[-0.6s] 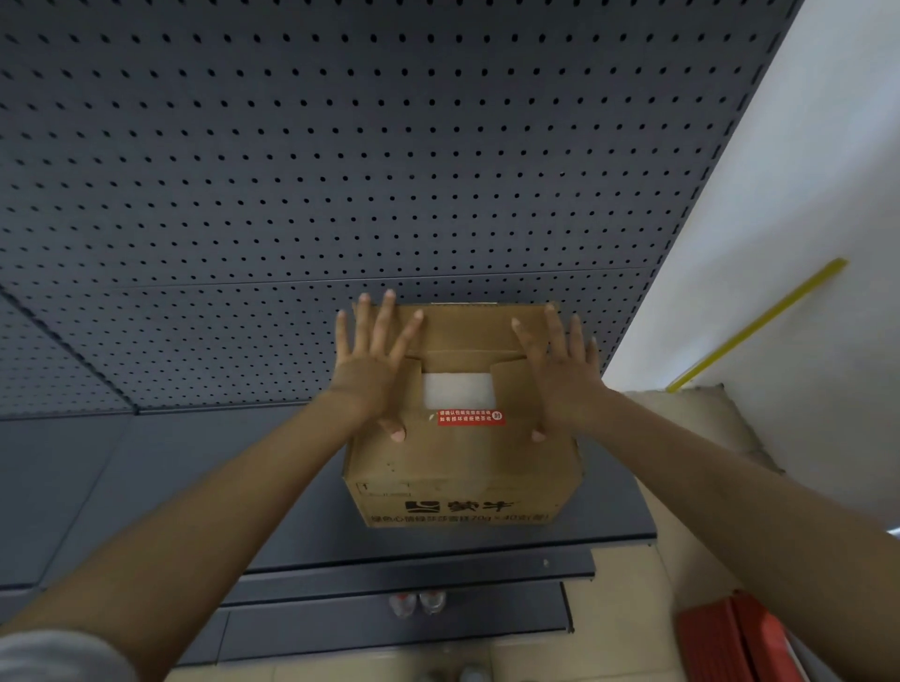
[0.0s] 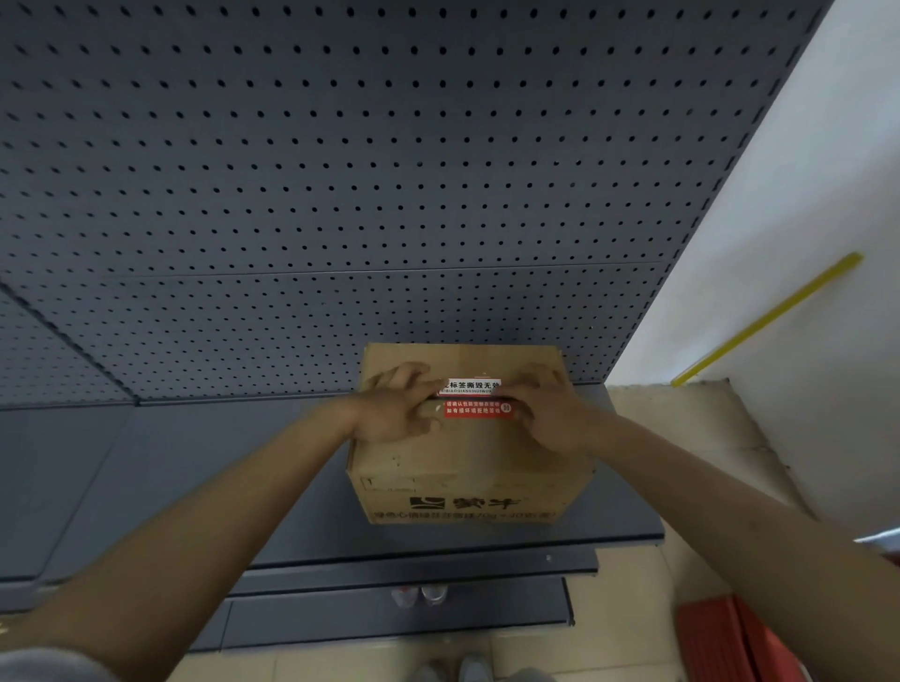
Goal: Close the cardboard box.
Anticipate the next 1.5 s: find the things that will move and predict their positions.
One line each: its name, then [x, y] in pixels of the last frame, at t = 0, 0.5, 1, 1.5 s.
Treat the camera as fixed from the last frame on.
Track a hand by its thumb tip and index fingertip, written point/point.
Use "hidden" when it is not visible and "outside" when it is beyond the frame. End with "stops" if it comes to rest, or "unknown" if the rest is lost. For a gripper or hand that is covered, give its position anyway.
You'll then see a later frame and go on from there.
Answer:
brown cardboard box: [468, 429] [467, 429] [470, 434] [469, 493]
left hand: [438, 422]/[448, 374] [443, 406]/[441, 376] [440, 405]/[432, 376] [388, 512]/[398, 428]
right hand: [515, 411]/[495, 386] [506, 399]/[504, 375] [513, 396]/[505, 375] [585, 510]/[584, 432]

